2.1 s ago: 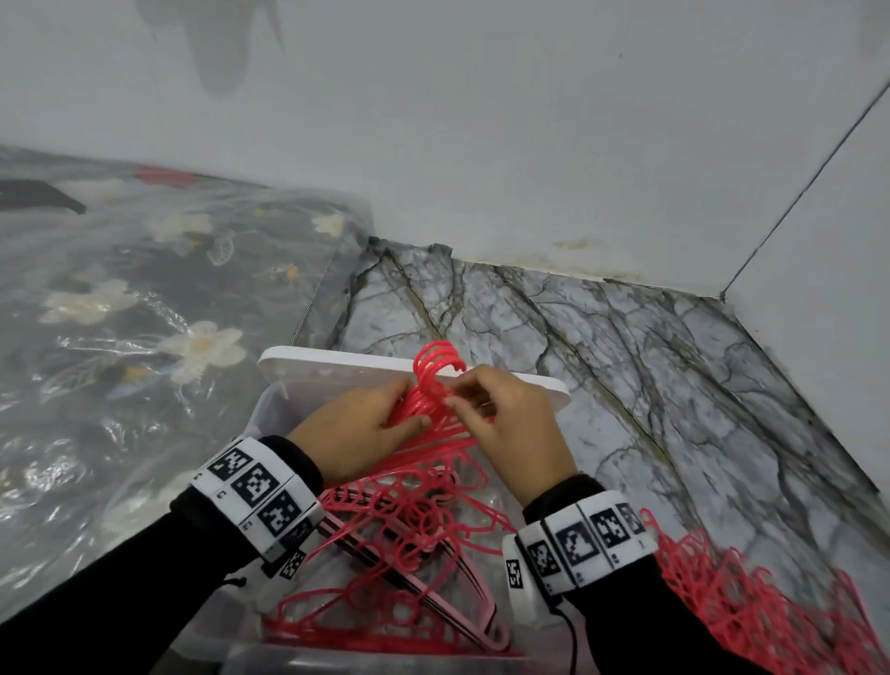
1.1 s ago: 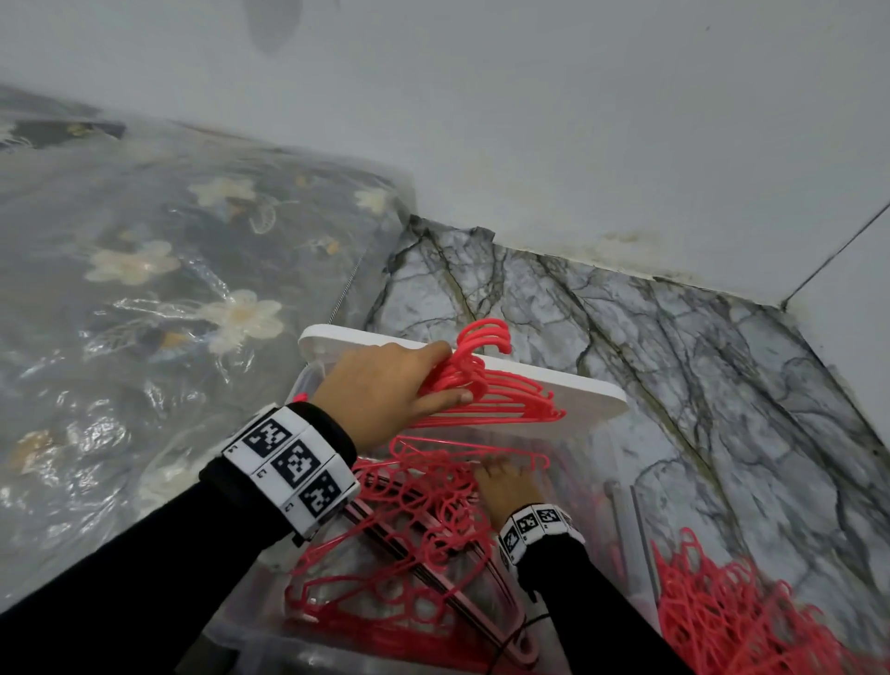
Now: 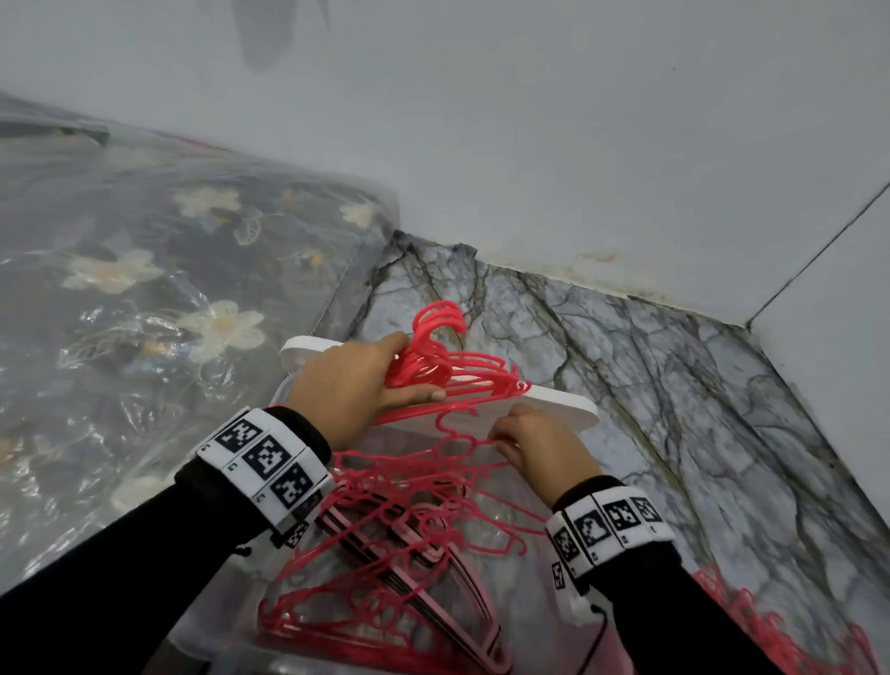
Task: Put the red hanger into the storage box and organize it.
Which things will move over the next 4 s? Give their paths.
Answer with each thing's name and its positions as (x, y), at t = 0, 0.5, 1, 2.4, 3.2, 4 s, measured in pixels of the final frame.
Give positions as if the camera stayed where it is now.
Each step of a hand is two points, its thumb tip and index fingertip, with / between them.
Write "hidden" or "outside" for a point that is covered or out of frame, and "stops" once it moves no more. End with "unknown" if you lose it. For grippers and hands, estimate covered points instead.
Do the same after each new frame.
bunch of red hangers: (431, 370) (449, 383) (440, 393) (444, 397) (453, 397) (446, 402)
red plastic hanger: (452, 462) (463, 412) hidden hidden hidden hidden
red plastic hanger: hidden hidden (440, 501) (426, 508) (474, 420) hidden
left hand: (445, 397)/(416, 352) (454, 400)/(421, 378) (445, 392)/(414, 379) (447, 395)/(419, 378) (462, 409)/(424, 398) (453, 401)/(427, 383)
right hand: (493, 440)/(486, 435) (488, 404)/(489, 403) (478, 480)/(476, 478) (441, 509)/(434, 508) (487, 421)/(481, 413) (454, 527)/(440, 520)

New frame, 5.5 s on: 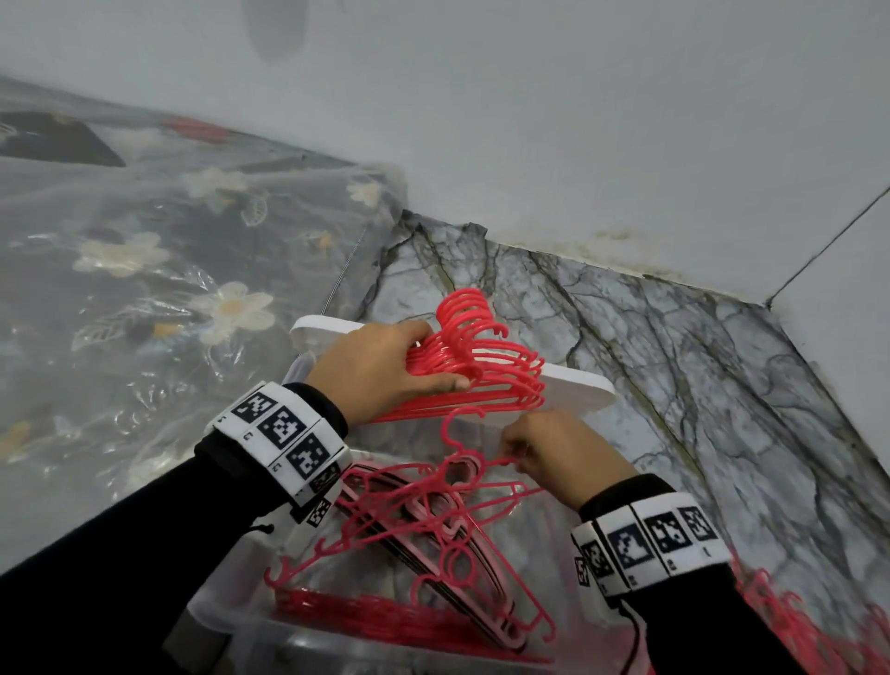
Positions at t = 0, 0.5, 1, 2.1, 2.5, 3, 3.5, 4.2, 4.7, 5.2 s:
bunch of red hangers: (459, 366) (464, 382) (463, 377) (461, 366) (465, 360) (461, 362) (457, 357) (474, 344) (474, 325) (474, 313)
red plastic hanger: (459, 480) (502, 409) hidden hidden hidden hidden hidden hidden hidden hidden
red plastic hanger: (403, 546) (403, 546) (403, 546) (424, 510) (494, 483) (556, 497) (549, 446) (586, 380) hidden hidden
left hand: (469, 382)/(432, 356) (478, 407)/(439, 383) (470, 377)/(443, 358) (471, 393)/(433, 356) (471, 386)/(431, 351) (462, 376)/(433, 343) (466, 370)/(434, 346) (491, 372)/(473, 334) (473, 334)/(457, 317) (457, 316)/(456, 310)
right hand: (518, 461)/(505, 460) (531, 419)/(520, 410) (524, 491)/(515, 483) (496, 452)/(488, 450) (537, 436)/(520, 436) (522, 455)/(517, 454) (533, 418)/(514, 425) (529, 361)/(514, 354) (449, 478)/(442, 473) (379, 513)/(388, 486)

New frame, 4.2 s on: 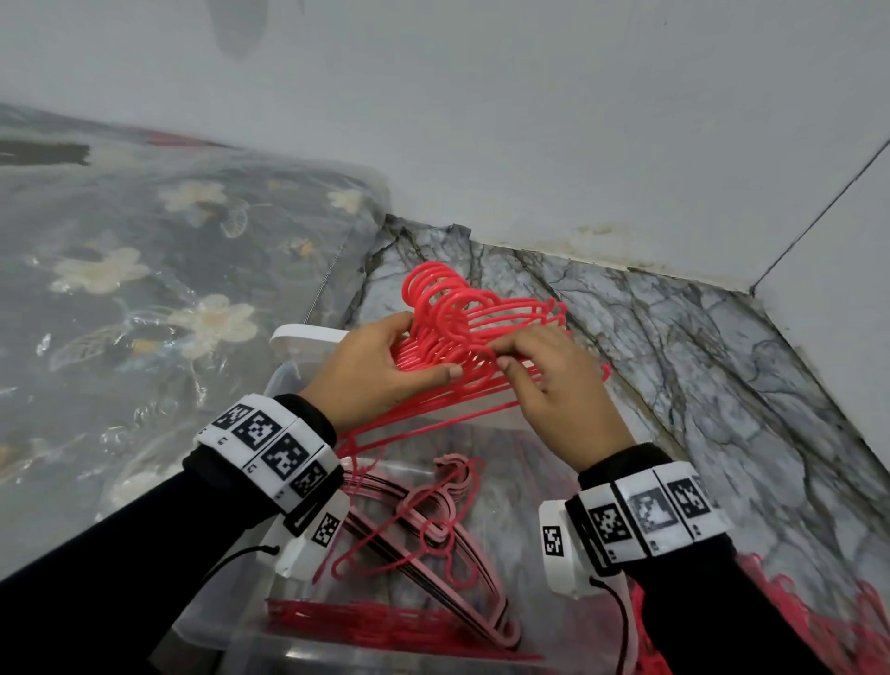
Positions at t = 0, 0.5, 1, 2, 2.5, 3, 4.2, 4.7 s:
bunch of red hangers: (448, 345) (446, 326) (445, 314) (414, 292) (424, 284) (399, 280) (446, 347) (454, 376)
red plastic hanger: hidden hidden (375, 479) (461, 427) (438, 445) (451, 433) (484, 363) hidden
left hand: (464, 372)/(447, 335) (444, 335)/(430, 318) (429, 318)/(426, 312) (410, 298)/(392, 281) (417, 293)/(395, 279) (391, 287)/(379, 278) (459, 362)/(430, 344) (457, 376)/(442, 366)
right hand: (502, 359)/(487, 353) (432, 480)/(426, 475) (365, 519)/(374, 492) (473, 413)/(477, 415) (444, 440)/(451, 449) (457, 428)/(454, 418) (459, 366)/(462, 372) (496, 394)/(506, 336)

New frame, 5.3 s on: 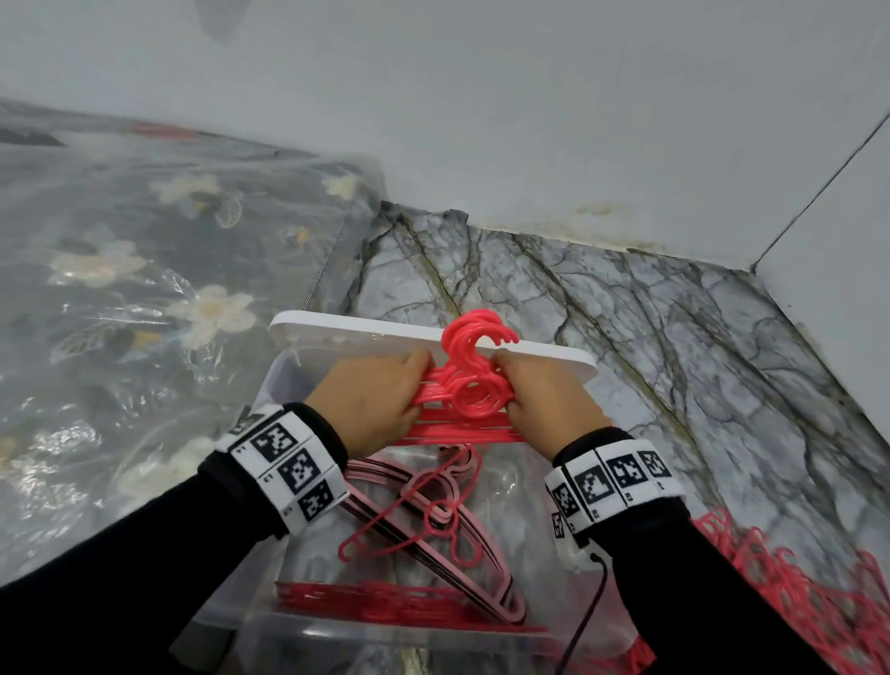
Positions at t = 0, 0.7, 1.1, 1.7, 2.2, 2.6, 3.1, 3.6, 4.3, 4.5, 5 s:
bunch of red hangers: (470, 394) (430, 378) (435, 354) (454, 367) (455, 373) (455, 372) (452, 367) (442, 340) (410, 311) (410, 311) (424, 339)
red plastic hanger: hidden hidden hidden (376, 594) (376, 603) (383, 568) (427, 493) (425, 480) (421, 421) (417, 417) (457, 357)
red plastic hanger: hidden hidden hidden hidden hidden hidden hidden hidden (481, 465) (477, 457) (484, 448)
left hand: (425, 393)/(426, 364) (432, 405)/(407, 336) (434, 376)/(408, 319) (455, 391)/(430, 334) (457, 400)/(428, 354) (454, 398)/(430, 343) (451, 394)/(429, 330) (446, 368)/(410, 312) (438, 337)/(390, 280) (432, 340)/(389, 284) (457, 387)/(411, 328)
right hand: (511, 391)/(485, 371) (497, 476)/(511, 450) (460, 524)/(485, 504) (380, 607)/(393, 569) (391, 616)/(391, 604) (398, 564)/(410, 563) (449, 481)/(470, 482) (446, 437)/(444, 450) (440, 364)/(449, 365) (438, 365)/(451, 362) (442, 352)/(450, 352)

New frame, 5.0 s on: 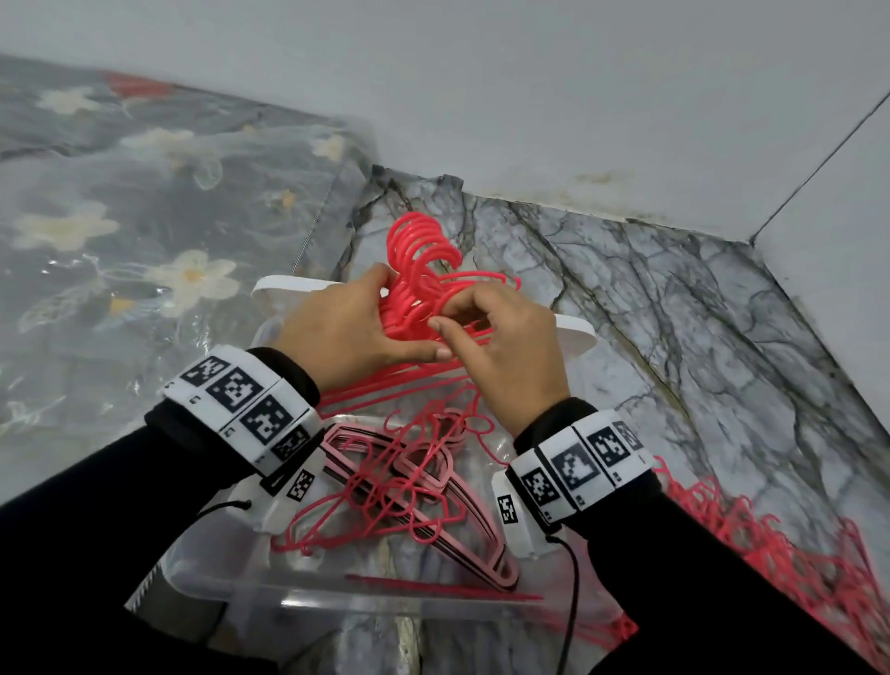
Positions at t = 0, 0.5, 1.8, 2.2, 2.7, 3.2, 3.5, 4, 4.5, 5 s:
bunch of red hangers: (417, 303) (423, 317) (392, 279) (371, 249) (413, 285) (420, 282) (410, 267) (341, 215) (412, 287) (429, 316)
red plastic hanger: (480, 418) (487, 419) (497, 383) (488, 364) (473, 343) (467, 339) (474, 327) (553, 319) (461, 358) (458, 331)
left hand: (452, 354)/(402, 292) (421, 364)/(404, 303) (409, 309)/(369, 242) (402, 283)/(341, 223) (430, 313)/(392, 265) (433, 306)/(395, 264) (443, 309)/(386, 249) (376, 244)/(301, 194) (431, 333)/(388, 254) (445, 372)/(415, 291)
right hand: (436, 317)/(444, 317) (446, 305)/(457, 302) (517, 334)/(515, 331) (534, 305)/(525, 306) (534, 291)/(552, 279) (414, 352)/(435, 355) (440, 357)/(451, 365) (573, 325)/(576, 321) (482, 355)/(473, 344) (457, 320)/(464, 318)

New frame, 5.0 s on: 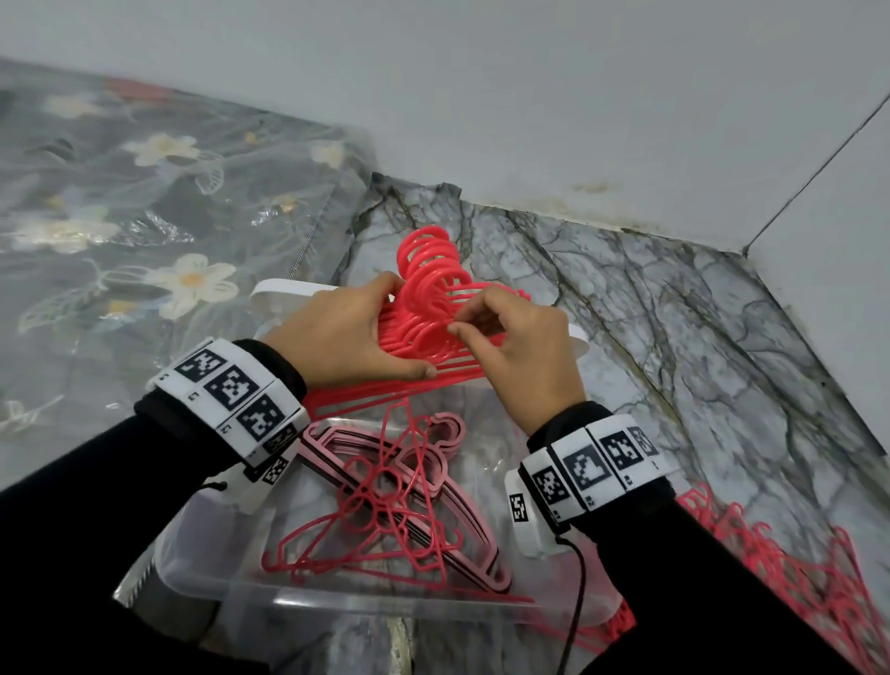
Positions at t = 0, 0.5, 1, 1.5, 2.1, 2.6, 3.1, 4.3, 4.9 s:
bunch of red hangers: (424, 320) (416, 296) (429, 298) (434, 306) (418, 282) (418, 295) (429, 313) (430, 347) (420, 335)
red plastic hanger: (413, 484) (413, 484) (393, 479) (393, 498) (438, 457) (445, 368) (462, 312) hidden hidden
left hand: (439, 375)/(411, 295) (418, 337)/(388, 259) (427, 339)/(399, 264) (429, 346)/(402, 267) (424, 321)/(387, 242) (426, 338)/(388, 266) (449, 355)/(411, 294) (384, 343)/(390, 314) (371, 325)/(376, 294)
right hand: (451, 324)/(458, 322) (430, 453)/(432, 455) (398, 459)/(391, 446) (414, 478)/(402, 457) (444, 410)/(440, 408) (471, 349)/(478, 344) (471, 327)/(479, 326) (460, 365)/(462, 307) (469, 484)/(473, 473)

